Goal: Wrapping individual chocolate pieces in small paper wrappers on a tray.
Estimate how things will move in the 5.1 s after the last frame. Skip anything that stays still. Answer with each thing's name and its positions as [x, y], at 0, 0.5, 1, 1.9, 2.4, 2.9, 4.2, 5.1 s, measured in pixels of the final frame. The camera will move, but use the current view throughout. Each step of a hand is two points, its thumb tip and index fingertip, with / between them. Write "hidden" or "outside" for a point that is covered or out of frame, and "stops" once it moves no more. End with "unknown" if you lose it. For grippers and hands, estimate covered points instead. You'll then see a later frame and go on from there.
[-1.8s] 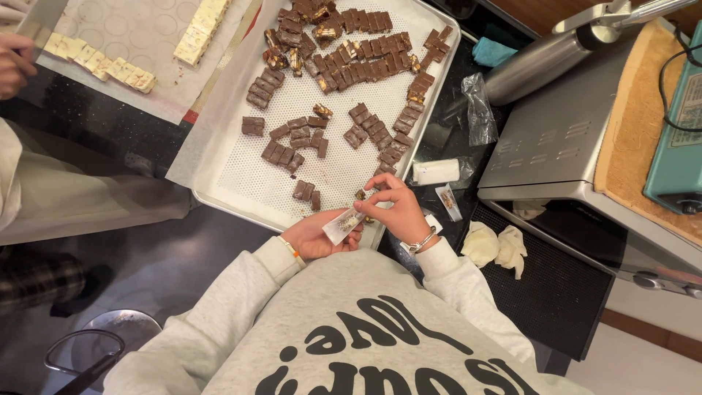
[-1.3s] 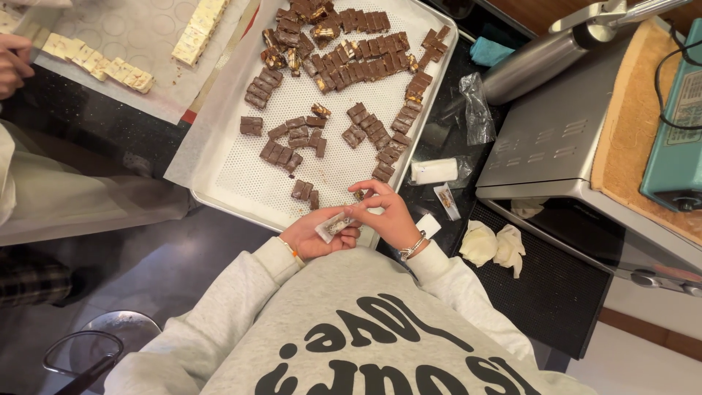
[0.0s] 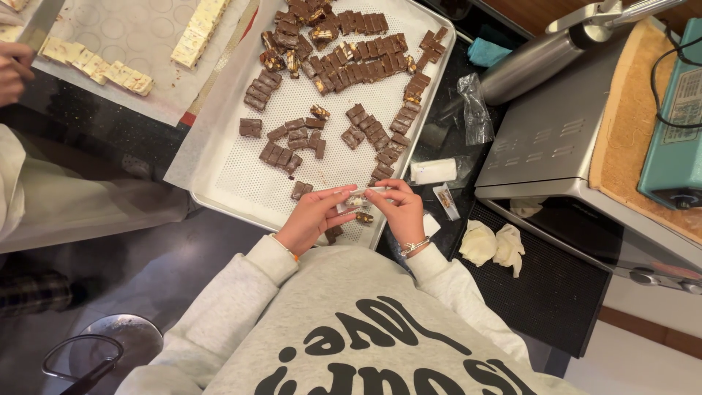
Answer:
small paper wrapper with chocolate inside: [355, 201] [352, 199] [356, 196] [378, 223] [449, 202] [443, 205] stops
small translucent white paper wrapper: hidden hidden hidden hidden [424, 235] [425, 236] [367, 222] [355, 228]
left hand: [347, 193]/[356, 188] [353, 204]/[355, 195] [351, 203]/[353, 195] [375, 219]/[375, 211] [427, 242]/[416, 224] [420, 239]/[416, 234] [373, 224]/[368, 221] [359, 222]/[356, 224]
right hand: [366, 193]/[370, 193] [366, 193]/[369, 195] [396, 180]/[383, 187] [432, 197]/[395, 193] [493, 207]/[481, 201] [503, 244]/[498, 231] [405, 202]/[384, 202] [402, 205]/[376, 210]

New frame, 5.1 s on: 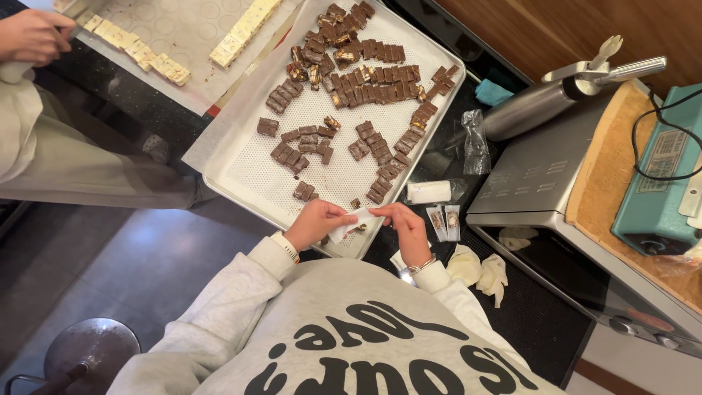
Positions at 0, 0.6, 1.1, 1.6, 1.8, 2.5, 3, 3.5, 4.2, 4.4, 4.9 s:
small translucent white paper wrapper: [350, 224] [355, 227] [355, 224] [309, 206] [308, 201] [317, 209] [319, 213] [319, 209] [326, 209] [327, 209] [332, 212]
left hand: [354, 221]/[352, 223] [361, 236]/[360, 211] [358, 225]/[361, 218] [318, 203]/[318, 196] [309, 200]/[307, 192] [318, 208]/[319, 199] [320, 209]/[320, 200] [321, 207]/[320, 200] [327, 207]/[328, 199] [328, 207]/[329, 201] [335, 210]/[337, 204]
right hand: [396, 208]/[372, 210] [376, 214]/[358, 233] [382, 202]/[345, 224] [369, 206]/[368, 196] [359, 214]/[367, 209] [361, 204]/[369, 206] [357, 209]/[370, 201] [357, 217]/[365, 210] [357, 203]/[355, 200] [351, 207]/[351, 205] [349, 215]/[353, 209]

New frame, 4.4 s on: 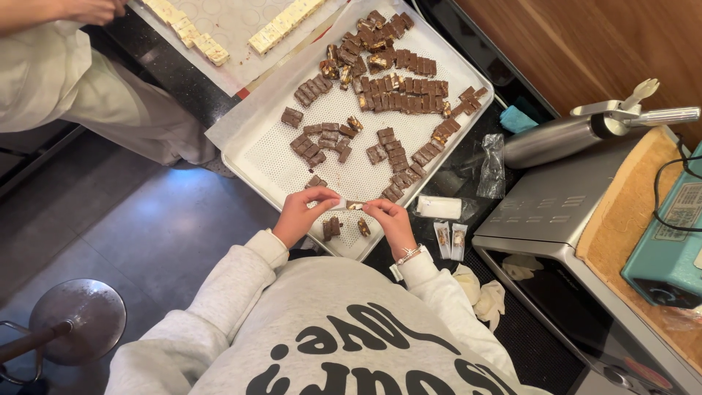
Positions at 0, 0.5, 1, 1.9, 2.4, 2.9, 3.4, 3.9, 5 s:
small translucent white paper wrapper: [337, 204] [342, 209] [339, 226] [338, 228] [337, 236] [335, 238] [337, 239] [349, 220] [431, 232]
small nutty chocolate piece: [355, 205] [355, 207] [351, 215] [343, 224] [341, 233] [336, 235] [336, 238] [352, 218] [427, 231]
left hand: [338, 202]/[340, 196] [345, 206]/[347, 201] [348, 210]/[353, 210] [352, 216]/[355, 217] [354, 224]/[356, 225] [354, 222]/[357, 224] [354, 224]/[357, 227] [356, 222]/[360, 214] [350, 208]/[352, 209]
right hand: [361, 207]/[361, 204] [358, 214]/[363, 208] [359, 205]/[361, 200] [360, 204]/[358, 214] [355, 212]/[355, 226] [347, 226]/[351, 225] [345, 232]/[347, 227] [360, 217]/[362, 214] [434, 247]/[456, 244]

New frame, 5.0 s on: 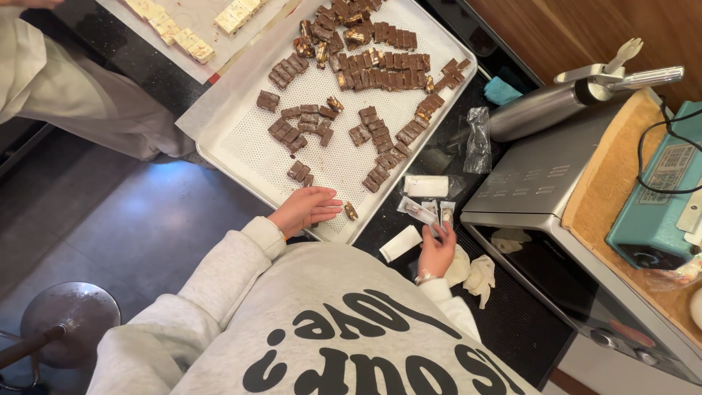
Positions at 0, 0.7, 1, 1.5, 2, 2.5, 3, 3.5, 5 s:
small translucent white paper wrapper: [400, 242] [399, 245] [400, 244] [373, 211] [347, 205] [339, 209] [341, 220] [342, 211] [316, 187]
left hand: [335, 193]/[337, 194] [322, 184]/[328, 190] [322, 184]/[328, 190] [367, 219]/[368, 203] [354, 206]/[358, 199] [348, 210]/[344, 206] [347, 217]/[347, 212] [349, 215]/[352, 203] [319, 182]/[318, 175]
right hand: [424, 227]/[446, 223] [386, 262]/[406, 234] [387, 262]/[413, 234] [378, 235]/[406, 195] [390, 207]/[392, 171] [381, 198]/[358, 194] [385, 190]/[359, 215] [368, 192]/[336, 214] [349, 221]/[358, 218]

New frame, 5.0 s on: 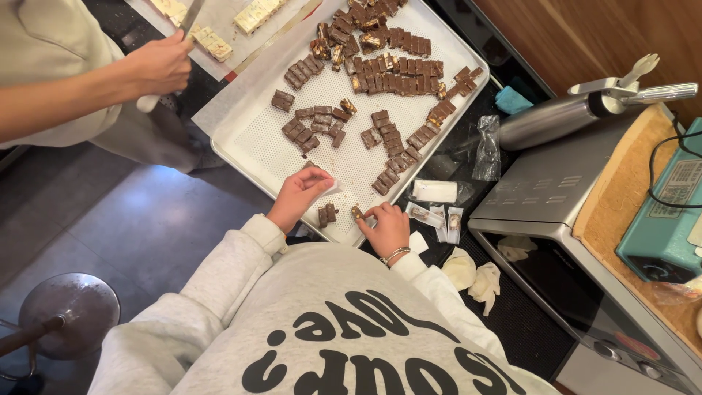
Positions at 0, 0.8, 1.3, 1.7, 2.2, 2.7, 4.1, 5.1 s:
small translucent white paper wrapper: [328, 187] [333, 190] [336, 193] [340, 199] [339, 211] [335, 219] [333, 224] [349, 205]
small nutty chocolate piece: [358, 214] [365, 204] [360, 196] [359, 199] [351, 205] [348, 206] [333, 223] [349, 205]
left hand: [332, 182]/[331, 175] [337, 186]/[337, 179] [345, 191]/[344, 183] [347, 192]/[347, 185] [349, 197]/[351, 195] [350, 200]/[355, 205] [354, 207]/[360, 213] [345, 219]/[352, 202]
right hand: [358, 222]/[367, 220] [367, 202]/[371, 200] [371, 195]/[368, 195] [359, 201]/[365, 194] [357, 199]/[364, 192] [359, 201]/[361, 196] [349, 211]/[346, 215] [361, 201]/[365, 200]

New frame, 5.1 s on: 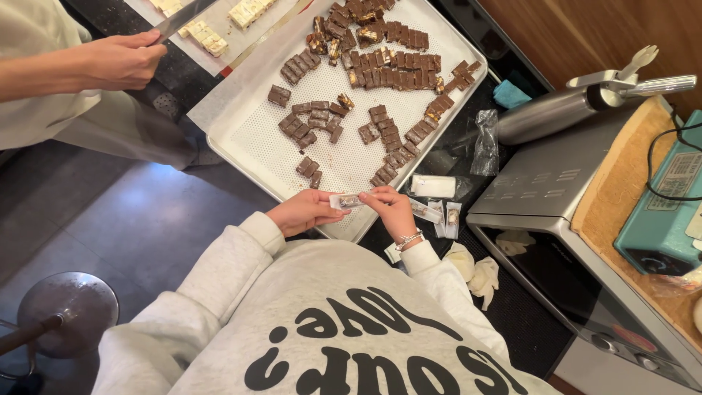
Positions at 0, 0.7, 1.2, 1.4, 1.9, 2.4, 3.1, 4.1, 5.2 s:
small translucent white paper wrapper: [348, 201] [346, 207] [344, 210] [343, 211] [340, 205] [347, 207] [352, 218] [458, 205] [458, 205]
small nutty chocolate piece: [348, 201] [349, 205] [345, 209] [344, 209] hidden hidden hidden [458, 203] [458, 203]
small translucent white paper wrapper: hidden hidden hidden hidden hidden hidden hidden [408, 243] [396, 217]
left hand: [344, 215]/[351, 198] [348, 202]/[353, 200] [350, 196]/[352, 206] [350, 197]/[350, 207] [346, 192]/[344, 197] [349, 195]/[351, 199] [349, 196]/[352, 202] [331, 158]/[342, 169] [375, 204]/[375, 208]
right hand: [360, 197]/[364, 196] [357, 197]/[362, 195] [354, 197]/[357, 208] [353, 196]/[356, 210] [374, 183]/[361, 196] [381, 185]/[369, 184] [385, 193]/[357, 190] [400, 260]/[410, 234] [398, 240]/[428, 207]

